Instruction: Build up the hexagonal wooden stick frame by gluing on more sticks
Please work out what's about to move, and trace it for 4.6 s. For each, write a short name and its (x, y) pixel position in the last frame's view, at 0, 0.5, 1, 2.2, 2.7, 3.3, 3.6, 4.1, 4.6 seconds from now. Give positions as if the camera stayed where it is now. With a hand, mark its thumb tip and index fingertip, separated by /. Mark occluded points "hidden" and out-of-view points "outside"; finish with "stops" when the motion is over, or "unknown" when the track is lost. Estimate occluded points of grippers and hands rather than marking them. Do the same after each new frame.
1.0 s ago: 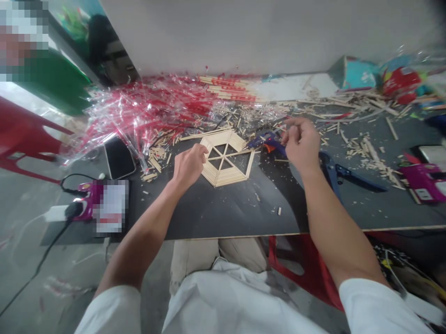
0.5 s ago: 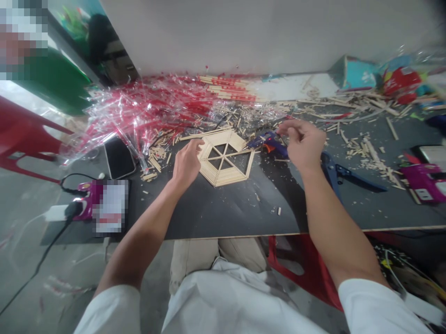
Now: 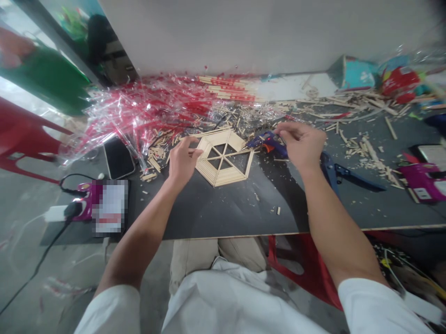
hexagonal wooden stick frame: (223, 157) (223, 156) (228, 167) (229, 176) stops
blue hot glue gun: (272, 143) (272, 143) (266, 141) (277, 132) (271, 130) stops
long wooden stick: hidden hidden hidden hidden hidden (214, 135) (213, 138) (214, 140) (240, 150)
left hand: (198, 149)/(199, 143) (214, 160)/(214, 160) (224, 170)/(215, 175) (192, 144)/(197, 144) (196, 147)/(196, 149) (195, 149)/(198, 139) (194, 148)/(198, 142) (188, 146)/(192, 146) (207, 154)/(214, 154)
right hand: (279, 132)/(276, 129) (278, 132)/(277, 130) (272, 141)/(272, 135) (284, 129)/(281, 133) (269, 139)/(268, 138) (278, 132)/(271, 137) (274, 134)/(270, 133) (276, 136)/(266, 135) (251, 154)/(249, 140)

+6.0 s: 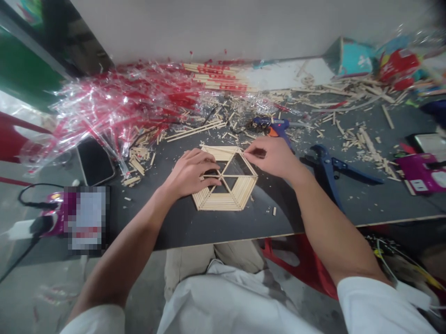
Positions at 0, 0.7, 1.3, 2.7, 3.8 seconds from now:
long wooden stick: (231, 152) (229, 159) (241, 136) (272, 141) (269, 142)
right hand: (245, 154)/(248, 160) (249, 161)/(252, 165) (261, 145)/(263, 146) (279, 141)/(284, 143) (269, 140)/(274, 143)

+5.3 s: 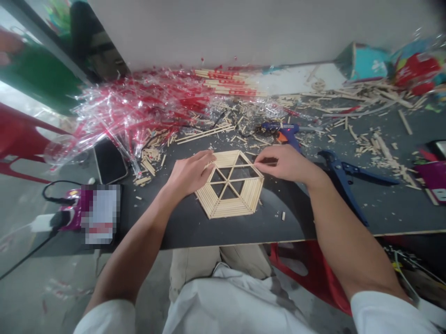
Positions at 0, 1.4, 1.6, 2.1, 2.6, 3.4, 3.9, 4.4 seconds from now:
long wooden stick: (245, 165) (258, 163) (257, 164) (257, 164) (258, 164) (257, 159) (255, 157) (253, 158)
left hand: (210, 165)/(214, 160) (227, 166)/(226, 171) (227, 166)/(226, 171) (227, 166)/(226, 171) (226, 166)/(226, 170) (225, 166)/(226, 168) (227, 167)/(227, 171) (229, 168)/(229, 171)
right hand: (255, 166)/(256, 170) (236, 165)/(236, 168) (235, 165)/(237, 168) (234, 166)/(236, 167) (234, 166)/(236, 167) (233, 163)/(235, 166) (232, 166)/(239, 171) (234, 167)/(238, 171)

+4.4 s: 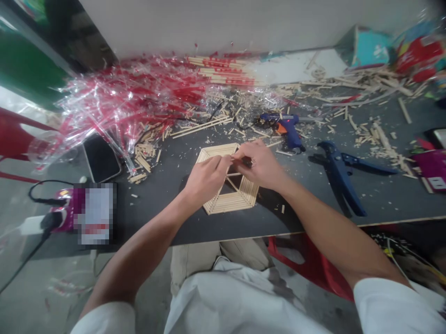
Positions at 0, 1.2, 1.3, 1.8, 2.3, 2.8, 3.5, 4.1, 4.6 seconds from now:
long wooden stick: (253, 151) (262, 147) (261, 148) (259, 148) (260, 154) stops
left hand: (228, 163)/(228, 166) (224, 158)/(224, 159) (224, 159)/(225, 159) (223, 158)/(224, 159) (202, 148)/(202, 155) (204, 147)/(203, 142) (210, 154)/(217, 149) (220, 158)/(222, 158) unknown
right hand: (233, 162)/(237, 165) (233, 155)/(228, 156) (233, 155)/(228, 159) (234, 154)/(230, 159) (234, 159)/(231, 161) (234, 161)/(231, 165) (234, 159)/(233, 164) (234, 159)/(233, 165) (239, 158)/(233, 159)

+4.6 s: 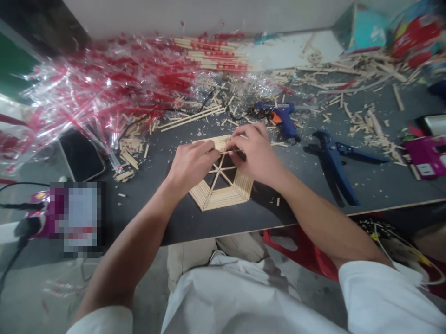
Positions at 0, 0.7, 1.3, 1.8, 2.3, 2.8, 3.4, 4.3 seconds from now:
right hand: (232, 151)/(226, 152) (230, 153)/(226, 155) (225, 154)/(225, 154) (224, 154)/(224, 155) (225, 151)/(226, 150) (223, 155)/(224, 152) (223, 156)/(224, 152) (219, 157)/(223, 153)

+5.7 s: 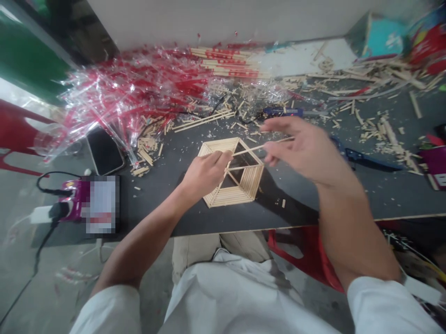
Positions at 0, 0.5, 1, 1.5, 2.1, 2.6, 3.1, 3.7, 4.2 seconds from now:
long wooden stick: (261, 147) (264, 140) (262, 127) (260, 120) (266, 128) (272, 138) (269, 141) (265, 138) (267, 138)
blue cutting pliers: (351, 158) (351, 158) (371, 174) (264, 185) (247, 175) (246, 174) (243, 173) stops
left hand: (221, 160)/(228, 160) (217, 160)/(228, 158) (220, 154)/(224, 153) (219, 152)/(222, 152) (223, 154)/(223, 154) (231, 160)/(227, 162) stops
right hand: (262, 148)/(262, 128) (335, 182)/(368, 156) (365, 183)/(365, 176) (272, 196)/(259, 201) (255, 187)/(248, 193) (255, 186)/(245, 184) (252, 188)/(243, 184) (240, 193)/(243, 190) (246, 185)/(246, 194)

